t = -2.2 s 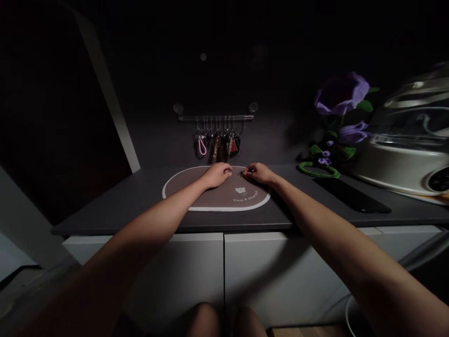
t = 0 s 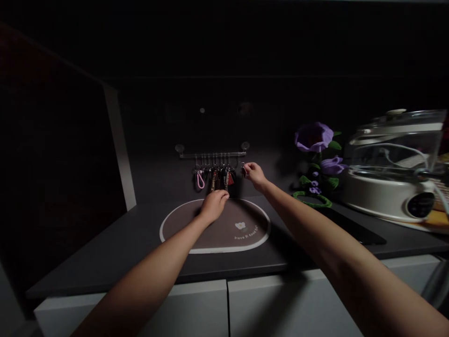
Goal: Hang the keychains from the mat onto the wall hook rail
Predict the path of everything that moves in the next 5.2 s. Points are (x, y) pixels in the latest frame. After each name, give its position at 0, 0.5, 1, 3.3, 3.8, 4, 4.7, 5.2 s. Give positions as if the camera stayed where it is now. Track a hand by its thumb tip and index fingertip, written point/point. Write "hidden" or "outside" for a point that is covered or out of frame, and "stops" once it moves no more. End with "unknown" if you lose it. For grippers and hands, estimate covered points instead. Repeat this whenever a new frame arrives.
pink loop keychain: (200, 180) (200, 180) (200, 180) hidden (211, 158) (210, 157) (190, 215) (180, 220)
bunch of assorted keychains: (222, 178) (222, 178) (222, 178) (221, 177) (221, 161) (221, 159) (219, 213) (211, 217)
left hand: (227, 195)/(230, 197) (226, 196)/(229, 197) (223, 195)/(222, 187) unknown
right hand: (242, 164)/(245, 168) (240, 162)/(241, 166) (238, 179)/(240, 176) (229, 164)/(227, 164) unknown

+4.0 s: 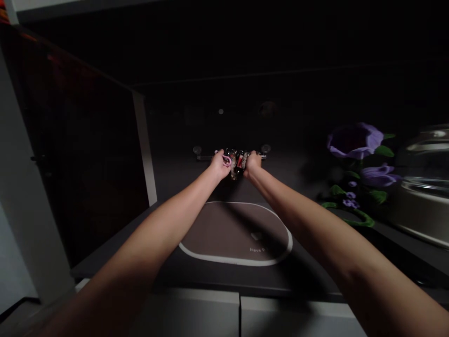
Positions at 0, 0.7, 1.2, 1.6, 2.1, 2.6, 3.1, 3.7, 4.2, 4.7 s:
pink loop keychain: (227, 161) (204, 220) (194, 225) (194, 225) (194, 225) (194, 225) (194, 225) (201, 219) (202, 210) (202, 208)
bunch of assorted keychains: (238, 164) (234, 221) (226, 224) stops
left hand: (224, 150)/(225, 151) (203, 222)/(213, 211) (204, 192)/(195, 213) (187, 204)/(187, 236) (197, 201)/(196, 227) (206, 189)/(204, 192) (208, 214)/(206, 215) (203, 214)/(202, 215) (204, 204)/(204, 206) (208, 204)/(205, 203)

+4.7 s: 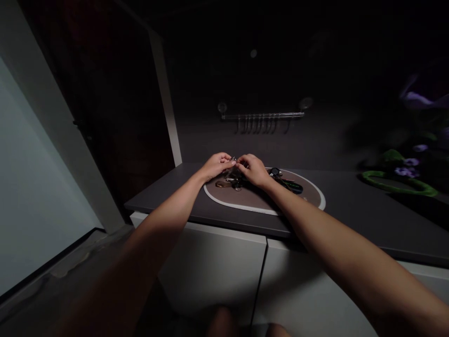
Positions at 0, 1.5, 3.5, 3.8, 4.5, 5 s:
pink loop keychain: (233, 163) (232, 166) hidden (234, 143) stops
left hand: (237, 162)/(233, 162) (231, 151)/(232, 154) (231, 159)/(232, 162) (235, 167)/(239, 168) (234, 179)/(240, 178) (234, 174)/(235, 173)
right hand: (237, 164)/(237, 165) (240, 154)/(242, 155) unknown

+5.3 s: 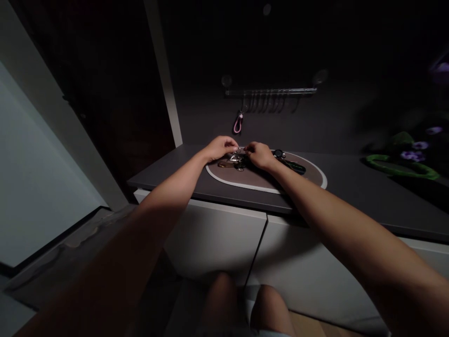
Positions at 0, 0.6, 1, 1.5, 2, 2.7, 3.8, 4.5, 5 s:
small silver key on ring: (237, 154) (237, 147) (239, 149) (240, 150) (250, 139) (249, 112) (251, 116) stops
left hand: (238, 150)/(238, 149) (238, 140)/(236, 139) (241, 142)/(239, 141) (241, 142)/(239, 141) (241, 141)/(240, 141) (241, 140)/(239, 142) (239, 137)/(237, 140) (242, 139)/(244, 140) (236, 156)/(243, 157)
right hand: (248, 152)/(244, 150) (240, 145)/(239, 143) (240, 144)/(242, 146) (243, 144)/(243, 146) (253, 134)/(254, 137) (255, 106)/(255, 105) (254, 114)/(253, 113) (255, 138)/(255, 136) (252, 154)/(247, 152)

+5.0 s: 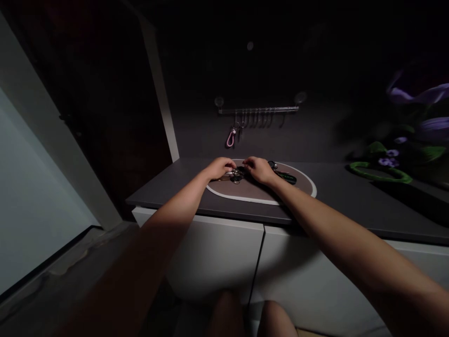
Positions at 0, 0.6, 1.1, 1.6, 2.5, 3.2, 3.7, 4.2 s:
silver keys on ring: hidden (235, 172) (234, 165) (235, 164) (238, 165) (247, 148) (247, 128) (247, 128)
left hand: (231, 169)/(237, 169) (233, 171)/(235, 171) (234, 164)/(235, 163) (236, 156)/(234, 155) (239, 157)/(237, 156) (236, 156)/(237, 158) stops
right hand: (246, 166)/(241, 164) (245, 167)/(241, 166) (245, 166)/(240, 165) (241, 162)/(239, 160) (240, 159)/(241, 160) (250, 142)/(252, 145) (251, 120)/(251, 122) (249, 119)/(247, 121)

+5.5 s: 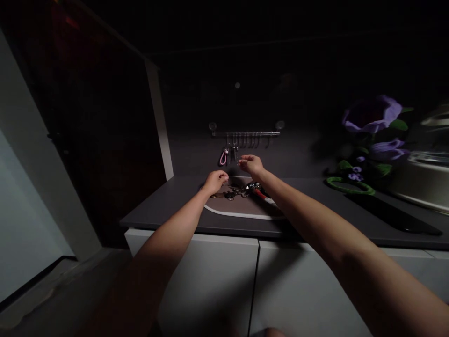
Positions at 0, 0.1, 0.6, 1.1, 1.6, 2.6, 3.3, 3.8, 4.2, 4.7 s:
black-headed key on ring: hidden hidden hidden (237, 187) (236, 185) (237, 180) (241, 176) (244, 158) (243, 151) (239, 148)
left hand: (227, 178)/(229, 179) (228, 179)/(230, 179) (232, 183)/(235, 179) (234, 186)/(238, 185) (235, 182)/(236, 181) (238, 173)/(239, 173) (242, 174)/(241, 170) (234, 168)/(235, 169) stops
right hand: (240, 161)/(241, 158) (240, 164)/(242, 161) (247, 179)/(241, 175) (245, 179)/(241, 177) (243, 179)/(240, 178) (239, 174)/(239, 172) (242, 170)/(241, 172) (247, 152)/(247, 154) (245, 142)/(244, 144) (244, 142)/(243, 143)

